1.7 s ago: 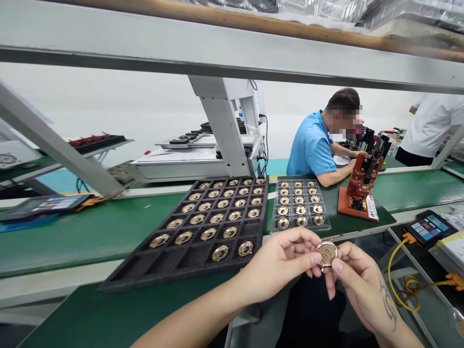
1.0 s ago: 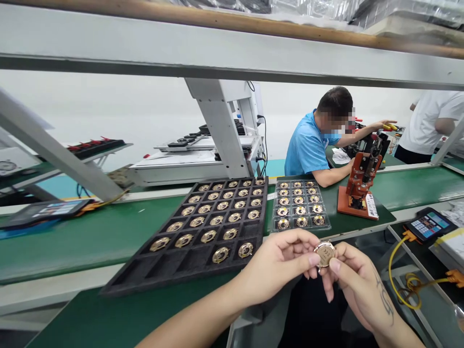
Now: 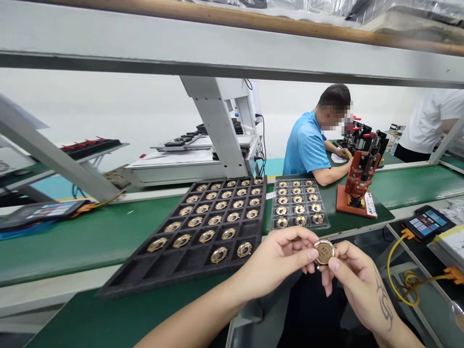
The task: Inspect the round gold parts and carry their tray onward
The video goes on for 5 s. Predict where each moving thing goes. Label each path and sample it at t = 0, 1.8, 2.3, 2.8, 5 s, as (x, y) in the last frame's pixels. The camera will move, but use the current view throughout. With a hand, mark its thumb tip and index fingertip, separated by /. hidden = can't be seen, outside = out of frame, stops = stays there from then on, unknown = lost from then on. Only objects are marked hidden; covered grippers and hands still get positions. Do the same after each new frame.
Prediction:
round gold watch case: (324, 251) (249, 230) stops
round gold watch case: (157, 245) hidden (150, 248) (234, 245) hidden
left hand: (322, 254)/(319, 248) (201, 222)/(202, 225) (161, 250)/(154, 249) (235, 235)/(241, 238) (294, 273)/(294, 255)

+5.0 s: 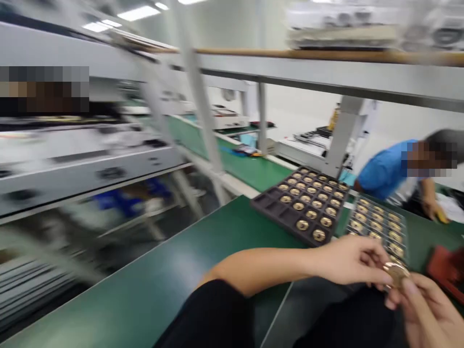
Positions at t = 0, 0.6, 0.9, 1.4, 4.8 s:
round gold watch case: (326, 221) (326, 221) (326, 221) (326, 221) (255, 268)
round gold watch case: (397, 275) (401, 276) (402, 277) (403, 279) (152, 255)
black compartment tray of gold parts: (306, 202) (306, 202) (306, 202) (306, 202) (230, 248)
left hand: (407, 292)/(392, 275) (412, 278)/(391, 270) (411, 292)/(393, 272) (412, 289)/(395, 274) (171, 314)/(175, 284)

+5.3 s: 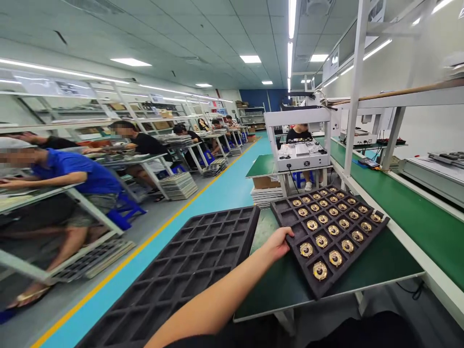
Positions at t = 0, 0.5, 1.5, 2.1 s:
round gold watch case: (335, 258) (290, 263) (278, 264) (260, 243)
round gold watch case: (297, 202) (281, 201) (264, 194) (230, 183)
black compartment tray of gold parts: (328, 229) (301, 230) (285, 220) (255, 206)
left hand: (291, 236)/(296, 222) (265, 231)/(273, 222) (253, 228)/(259, 225) (231, 223)/(236, 219)

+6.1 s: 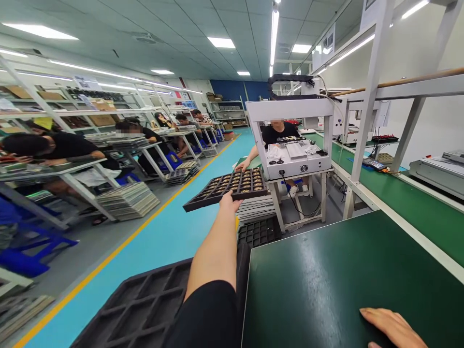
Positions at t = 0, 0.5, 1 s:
black compartment tray of gold parts: (228, 188) (237, 183) (247, 178)
left hand: (234, 187)/(235, 188) (248, 184)/(249, 188) (247, 297)/(229, 303)

